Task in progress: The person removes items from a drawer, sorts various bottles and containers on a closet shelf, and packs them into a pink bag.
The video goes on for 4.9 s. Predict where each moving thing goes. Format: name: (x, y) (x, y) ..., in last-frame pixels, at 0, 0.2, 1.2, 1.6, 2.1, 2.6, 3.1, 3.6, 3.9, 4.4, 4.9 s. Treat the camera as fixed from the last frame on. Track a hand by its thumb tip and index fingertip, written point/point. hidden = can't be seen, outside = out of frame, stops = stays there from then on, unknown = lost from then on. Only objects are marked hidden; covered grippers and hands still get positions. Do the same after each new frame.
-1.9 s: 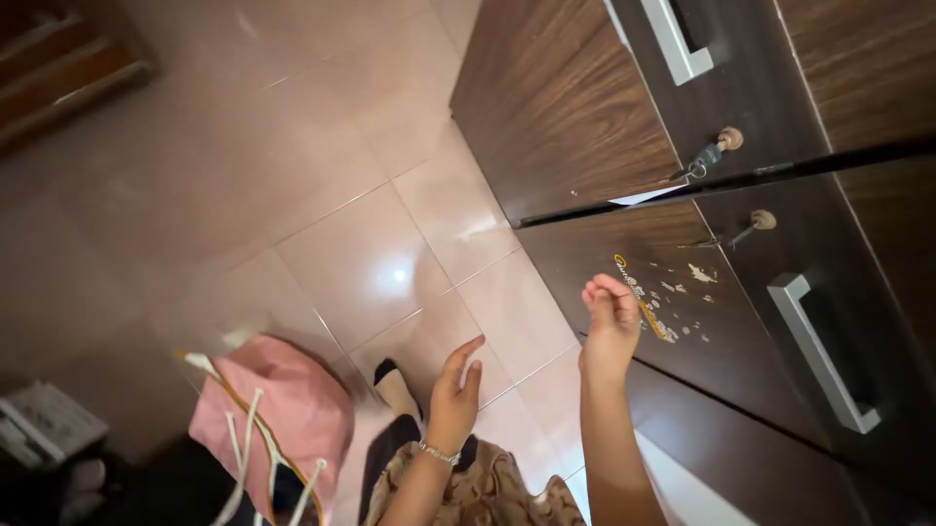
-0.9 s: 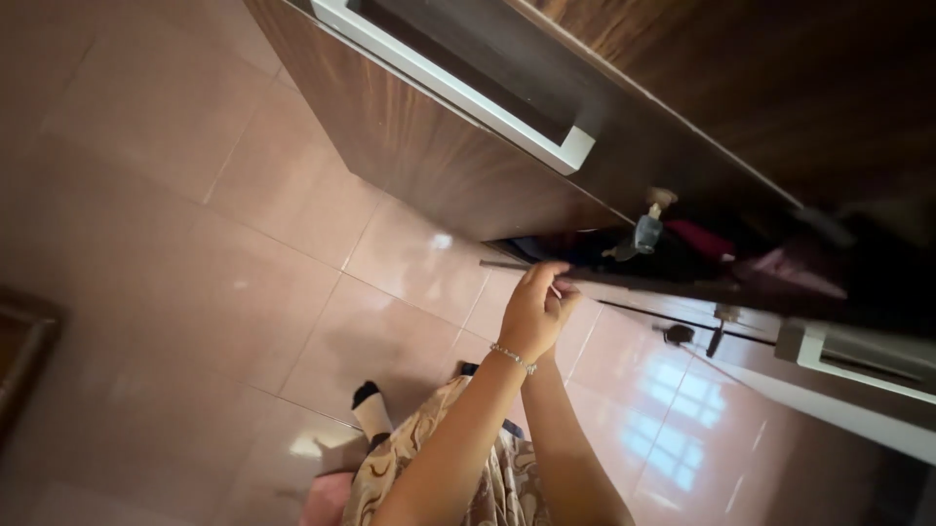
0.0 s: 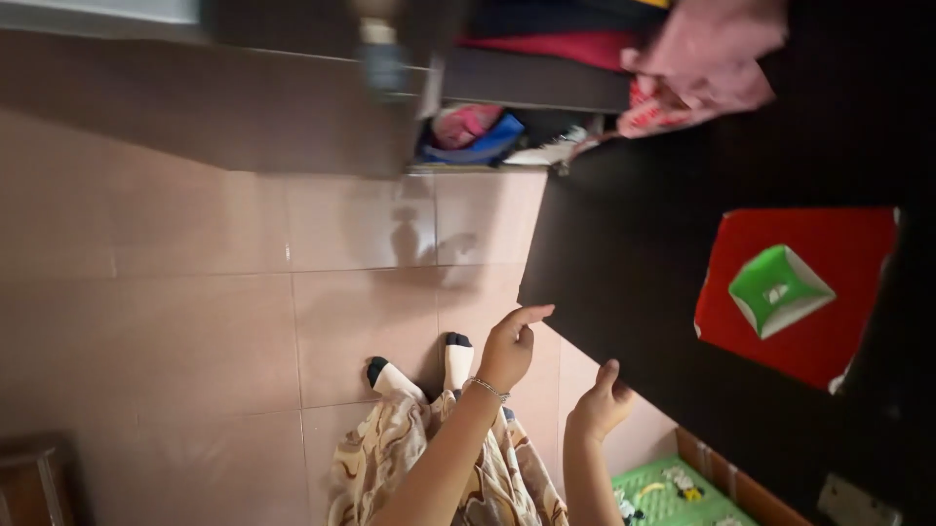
pink floral cosmetic bag: (465, 126) (465, 126) (465, 126) (435, 117) (502, 65) (518, 50) (525, 55) (534, 103) (546, 179) (531, 247) (563, 256)
short wooden cabinet door with silver handle: (731, 263) (739, 266) (708, 190) (708, 190) (708, 190) (708, 190) (708, 190) (708, 190) (708, 190) (708, 190) (724, 211)
left hand: (527, 329)/(549, 309) (571, 340)/(593, 321) (455, 178)/(457, 154) (435, 158)/(421, 119) (490, 110)/(504, 87) (497, 115)/(510, 93) (506, 84)/(511, 71) (521, 147)/(516, 134) (518, 215)/(501, 187) (521, 280)/(521, 269) (560, 285)/(557, 277)
right hand: (614, 365)/(611, 368) (638, 360)/(639, 361) (475, 122)/(483, 102) (458, 118)/(453, 101) (515, 123)/(514, 104) (527, 130)/(532, 111) (553, 112)/(567, 98) (563, 169)/(567, 153) (586, 226)/(597, 209) (633, 304)/(650, 301) (627, 304)/(640, 303)

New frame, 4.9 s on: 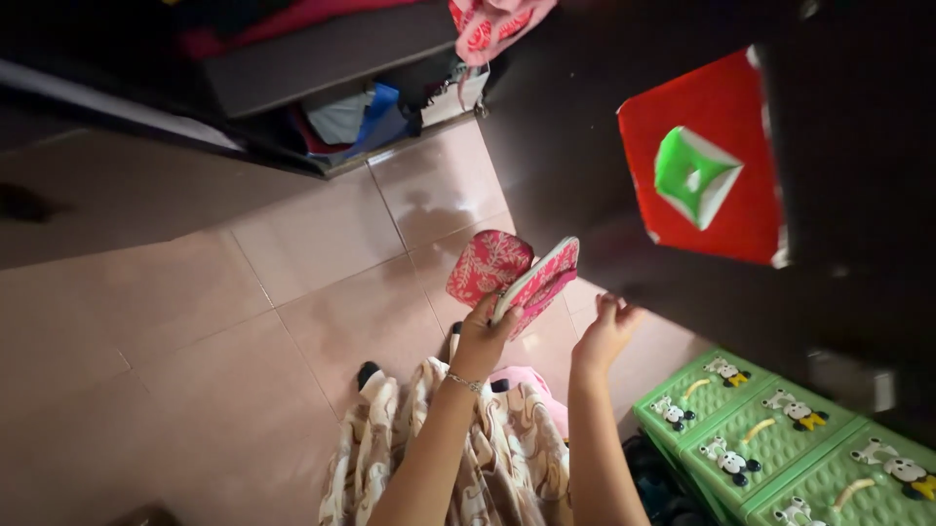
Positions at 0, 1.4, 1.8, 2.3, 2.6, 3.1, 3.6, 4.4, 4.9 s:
pink floral cosmetic bag: (512, 278) (305, 272) (297, 285) (233, 267) (204, 200) (199, 143) (213, 161) (342, 185) (414, 186)
short wooden cabinet door with silver handle: (687, 168) (524, 101) stops
left hand: (518, 309)/(517, 298) (314, 289)/(316, 280) (301, 300)/(309, 281) (207, 278)/(230, 227) (145, 179)/(190, 132) (165, 132)/(217, 85) (191, 144)/(251, 98) (297, 171)/(351, 127) (355, 157)/(411, 128)
right hand: (612, 296)/(627, 291) (364, 227)/(366, 223) (353, 246)/(347, 242) (352, 210)/(338, 200) (364, 67)/(362, 37) outside outside (673, 149)/(675, 120) (799, 191)/(789, 150)

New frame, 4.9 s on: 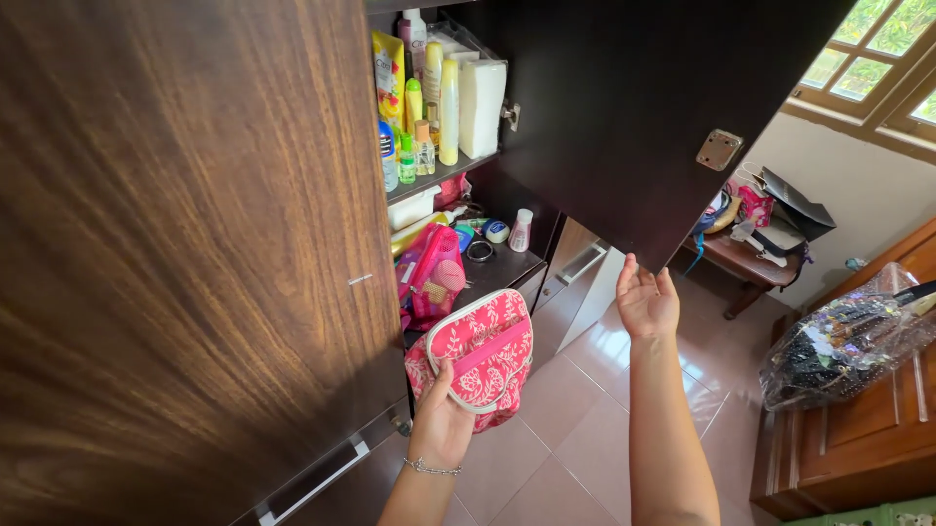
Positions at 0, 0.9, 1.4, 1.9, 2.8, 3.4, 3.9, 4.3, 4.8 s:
pink floral cosmetic bag: (472, 358) (536, 273) (530, 220) (504, 220) (492, 231) (485, 247) (482, 242) (492, 237) (473, 216)
dark mirrored cabinet door: (651, 110) (603, 86) stops
left hand: (441, 359)/(458, 337) (491, 232)/(499, 223) (531, 215)/(509, 193) (478, 217)/(469, 193) (465, 229)/(459, 218) (467, 206)/(459, 190) (458, 196)/(455, 184) (464, 195)/(463, 179) (425, 172)/(423, 166)
right hand: (666, 268)/(642, 254) (594, 280)/(584, 277) (564, 254)/(562, 241) (533, 226)/(532, 222) (500, 184)/(494, 175) (473, 197)/(460, 201) (474, 197)/(473, 195) (478, 181)/(477, 181) (480, 173)/(480, 162)

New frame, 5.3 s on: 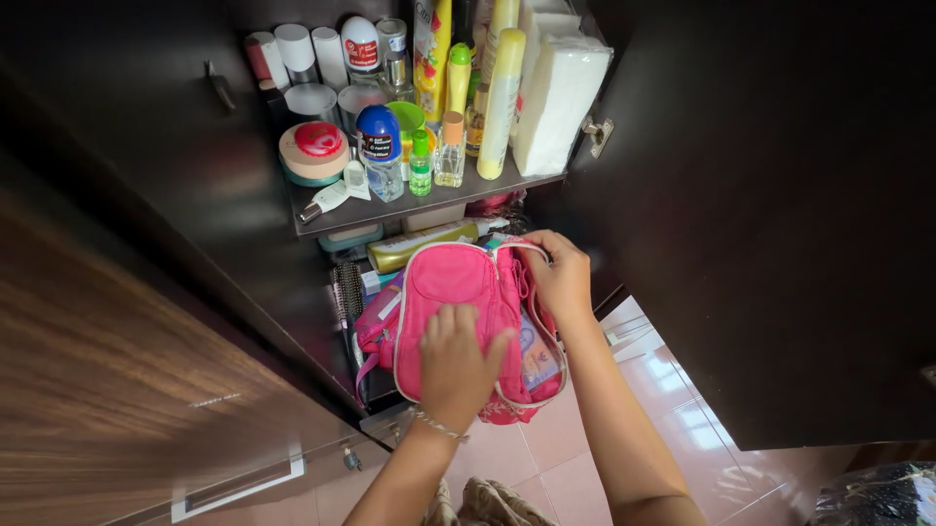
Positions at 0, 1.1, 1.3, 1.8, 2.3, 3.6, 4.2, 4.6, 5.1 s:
pink floral cosmetic bag: (480, 330) (491, 335) (491, 330) (484, 328) (483, 329) (474, 332) (462, 343) (457, 345) (449, 323)
folded purple banknote: (537, 358) (533, 337) (540, 329) (521, 340) (507, 323) hidden hidden hidden hidden
left hand: (498, 323)/(476, 314) (506, 350)/(479, 328) (483, 342)/(465, 309) (482, 332)/(463, 304) (482, 340)/(466, 305) (503, 347)/(484, 328) (493, 358)/(473, 339) (466, 366)/(456, 353) (444, 362)/(432, 350)
right hand: (524, 246)/(527, 239) (523, 355)/(539, 319) (543, 336)/(553, 326) (535, 357)/(530, 318) (503, 318)/(509, 292) (488, 313)/(488, 328) (487, 345)/(463, 325) (491, 339)/(468, 320) (506, 357)/(486, 318)

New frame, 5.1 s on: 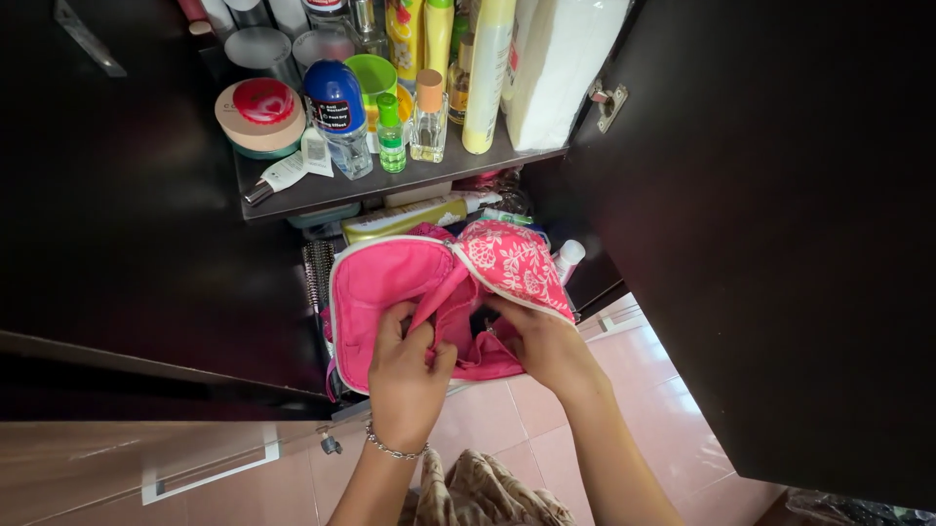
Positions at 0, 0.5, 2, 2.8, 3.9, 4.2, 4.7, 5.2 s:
left hand: (445, 345)/(432, 332) (446, 319)/(433, 317) (451, 339)/(460, 295) (464, 323)/(450, 323) (465, 345)/(463, 301) (476, 352)/(470, 300) (492, 369)/(474, 304) (487, 361)/(469, 294)
right hand: (510, 339)/(490, 299) (538, 398)/(528, 399) (490, 321)/(492, 305) (496, 343)/(496, 328) (522, 319)/(524, 322) (524, 315)/(516, 313) (532, 308)/(521, 300) (536, 294)/(523, 280)

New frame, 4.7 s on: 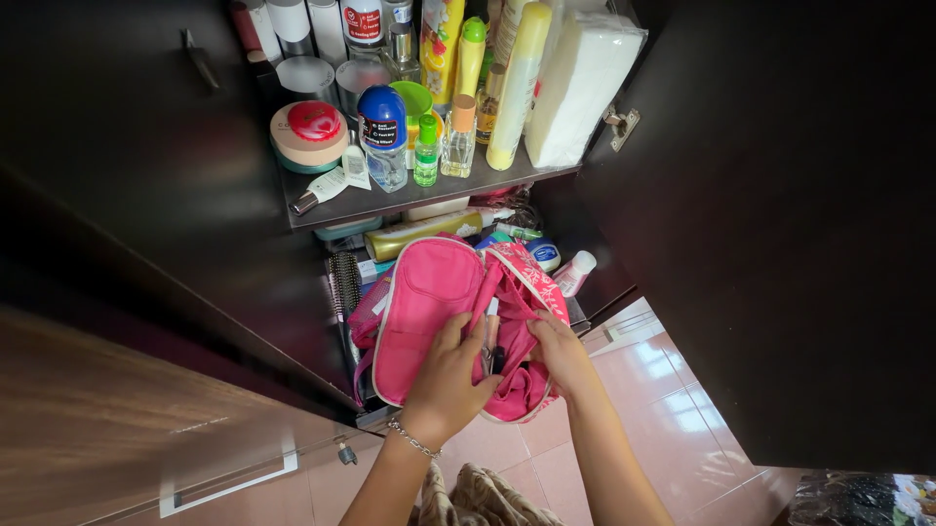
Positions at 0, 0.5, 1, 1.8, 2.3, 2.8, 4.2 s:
pink floral cosmetic bag: (471, 327) (472, 314) (473, 315) (474, 318) (472, 322) (464, 321) (453, 311)
left hand: (497, 381)/(480, 317) (493, 372)/(476, 306) (490, 365)/(472, 303) (493, 355)/(477, 308) (480, 337)/(466, 340) (458, 333)/(446, 327) (467, 338)/(464, 288)
right hand: (534, 322)/(524, 314) (540, 308)/(527, 295) (516, 323)/(502, 314) (508, 310)/(497, 297) (509, 317)/(494, 300) (477, 351)/(467, 312) (474, 355)/(468, 329)

